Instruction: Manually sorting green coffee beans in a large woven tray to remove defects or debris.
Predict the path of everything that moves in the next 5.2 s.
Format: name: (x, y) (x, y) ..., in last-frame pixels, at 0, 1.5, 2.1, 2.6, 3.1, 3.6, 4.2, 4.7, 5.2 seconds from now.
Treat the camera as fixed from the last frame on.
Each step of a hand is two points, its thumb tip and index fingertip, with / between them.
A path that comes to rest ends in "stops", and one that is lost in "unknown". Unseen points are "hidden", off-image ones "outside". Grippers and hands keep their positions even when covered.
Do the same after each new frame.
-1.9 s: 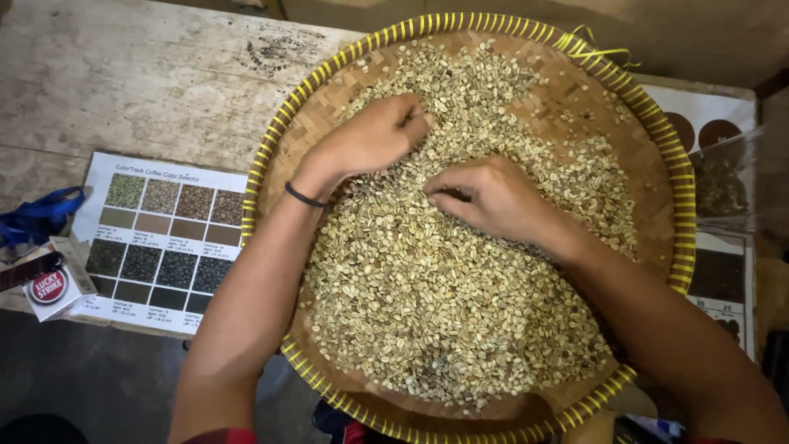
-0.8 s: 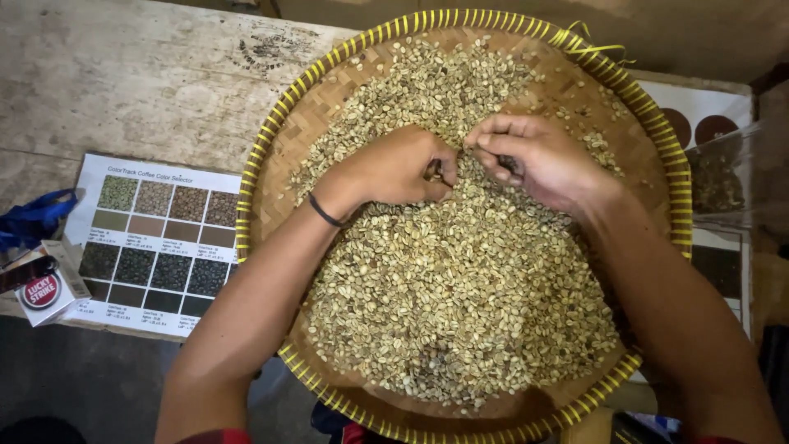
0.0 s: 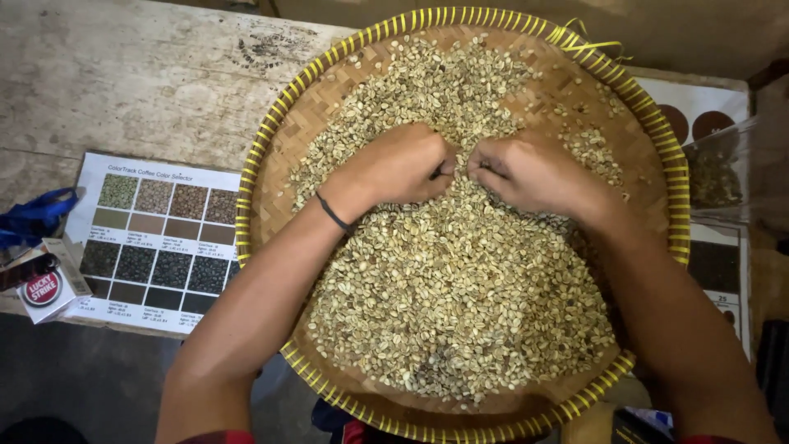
left hand: (441, 192)/(434, 191) (447, 205)/(451, 200) (452, 128)/(453, 140) (451, 147)/(461, 162) (448, 183)/(445, 177) (487, 212)/(488, 210) (470, 185)/(471, 189) (449, 178)/(443, 184) (469, 135)/(471, 149)
right hand: (480, 174)/(471, 174) (497, 167)/(490, 169) (480, 192)/(475, 191) (498, 203)/(491, 198) (507, 190)/(503, 186) (505, 185)/(495, 182) (501, 178)/(493, 181) (508, 195)/(499, 190) (503, 171)/(485, 167)

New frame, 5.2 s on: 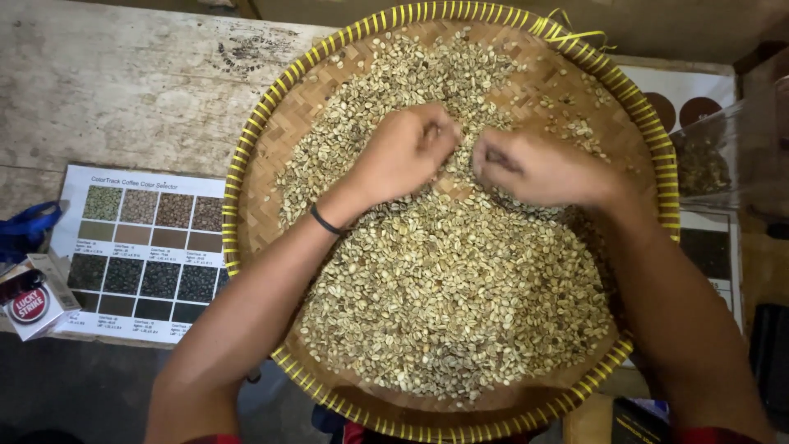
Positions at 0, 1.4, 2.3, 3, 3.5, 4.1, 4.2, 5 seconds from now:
handful of defective coffee beans: hidden (435, 156) (446, 146) (456, 220) hidden hidden hidden hidden
left hand: (453, 132)/(455, 146) (442, 113)/(468, 137) (419, 100)/(469, 112) (455, 185)/(449, 145) (389, 263)/(369, 214) (421, 212)/(406, 161) (419, 176)/(396, 127) (447, 155)/(427, 102)
right hand: (489, 167)/(472, 163) (507, 125)/(498, 128) (513, 113)/(473, 124) (443, 193)/(436, 213) (483, 108)/(514, 139) (630, 19)/(625, 11) (546, 90)/(536, 77) (437, 160)/(429, 102)

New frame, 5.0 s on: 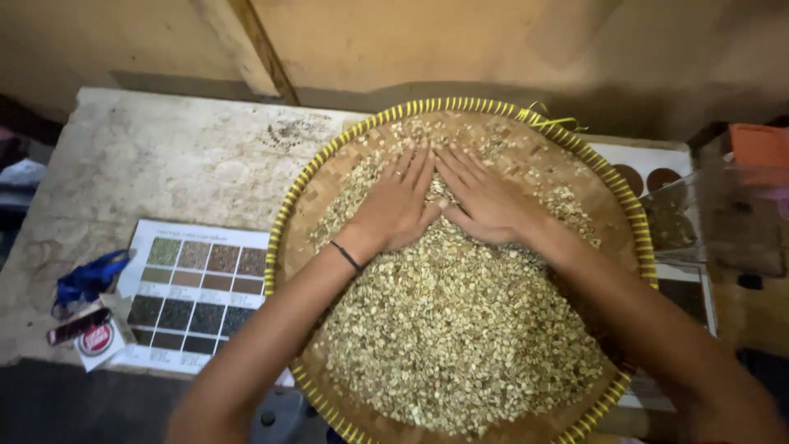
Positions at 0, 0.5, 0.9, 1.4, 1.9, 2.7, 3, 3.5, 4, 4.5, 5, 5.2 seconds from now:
left hand: (449, 207)/(433, 163) (450, 277)/(443, 226) (429, 253)/(428, 243) (425, 157)/(431, 152) (454, 200)/(450, 195) (427, 144)/(430, 158) (419, 155)/(427, 153) (424, 167)/(425, 159) (424, 168)/(419, 157) (425, 169)/(421, 158) (397, 147)/(399, 131) (390, 146)/(393, 130)
right hand: (441, 210)/(434, 163) (465, 273)/(458, 223) (466, 271)/(443, 229) (451, 162)/(448, 153) (482, 151)/(480, 144) (473, 180)/(470, 170) (468, 186)/(475, 184) (471, 123)/(459, 125) (444, 133)/(443, 130) (472, 116)/(473, 103) (445, 139)/(446, 135) (447, 152)/(450, 153)

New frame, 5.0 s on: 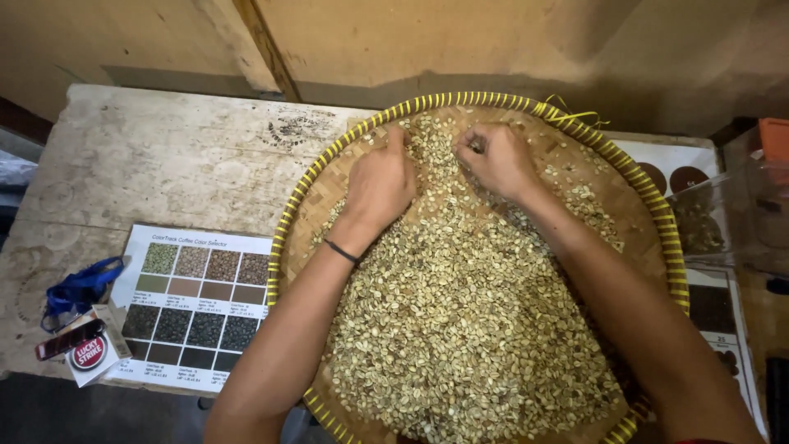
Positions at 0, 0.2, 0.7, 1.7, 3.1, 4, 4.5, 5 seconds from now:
left hand: (409, 165)/(411, 149) (402, 164)/(404, 147) (443, 194)/(439, 183) (452, 213)/(452, 207) (468, 246)/(467, 242) (475, 236)/(474, 238) (467, 236)/(460, 241) (465, 235)/(458, 236)
right hand: (457, 155)/(458, 151) (457, 168)/(461, 168) (495, 168)/(492, 158) (489, 236)/(487, 236) (503, 234)/(501, 232) (505, 227)/(497, 224) (516, 205)/(513, 200) (500, 237)/(501, 237)

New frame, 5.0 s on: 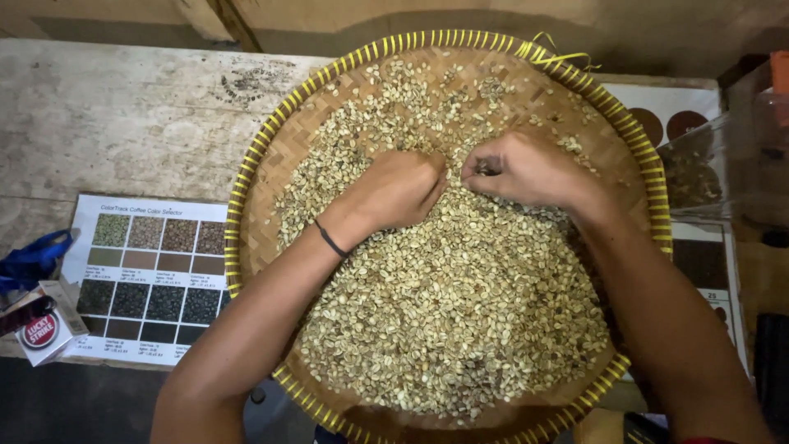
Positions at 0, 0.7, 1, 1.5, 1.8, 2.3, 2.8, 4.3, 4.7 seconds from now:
left hand: (438, 193)/(431, 195) (421, 139)/(430, 133) (431, 161)/(446, 162) (428, 185)/(438, 168) (434, 184)/(445, 174) (417, 180)/(411, 180) (380, 192)/(391, 188) (380, 159)/(390, 170) (382, 180)/(395, 178)
right hand: (475, 193)/(477, 194) (481, 155)/(465, 165) (473, 173)/(459, 170) (463, 181)/(458, 175) (475, 160)/(472, 165) (463, 172)/(459, 169) (452, 166)/(455, 163) (418, 190)/(404, 169) (441, 177)/(423, 169)

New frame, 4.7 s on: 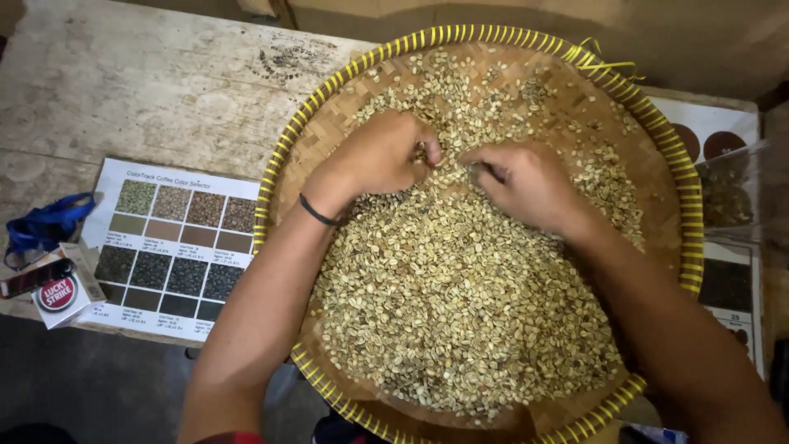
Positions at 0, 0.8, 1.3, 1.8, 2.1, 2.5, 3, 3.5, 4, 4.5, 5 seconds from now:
left hand: (422, 173)/(435, 171) (431, 180)/(427, 178) (432, 130)/(435, 144) (422, 145)/(431, 160) (412, 186)/(418, 190) (418, 208)/(424, 204) (411, 191)/(413, 191) (410, 201)/(413, 201) (410, 196)/(406, 196) stops
right hand: (481, 175)/(463, 165) (451, 178)/(444, 178) (468, 177)/(465, 185) (450, 195)/(439, 200) (440, 210)/(437, 213) (452, 198)/(449, 201) (447, 197)/(438, 200) (489, 159)/(462, 165) (446, 189)/(435, 191) (448, 187)/(439, 189) (449, 187)/(443, 192)

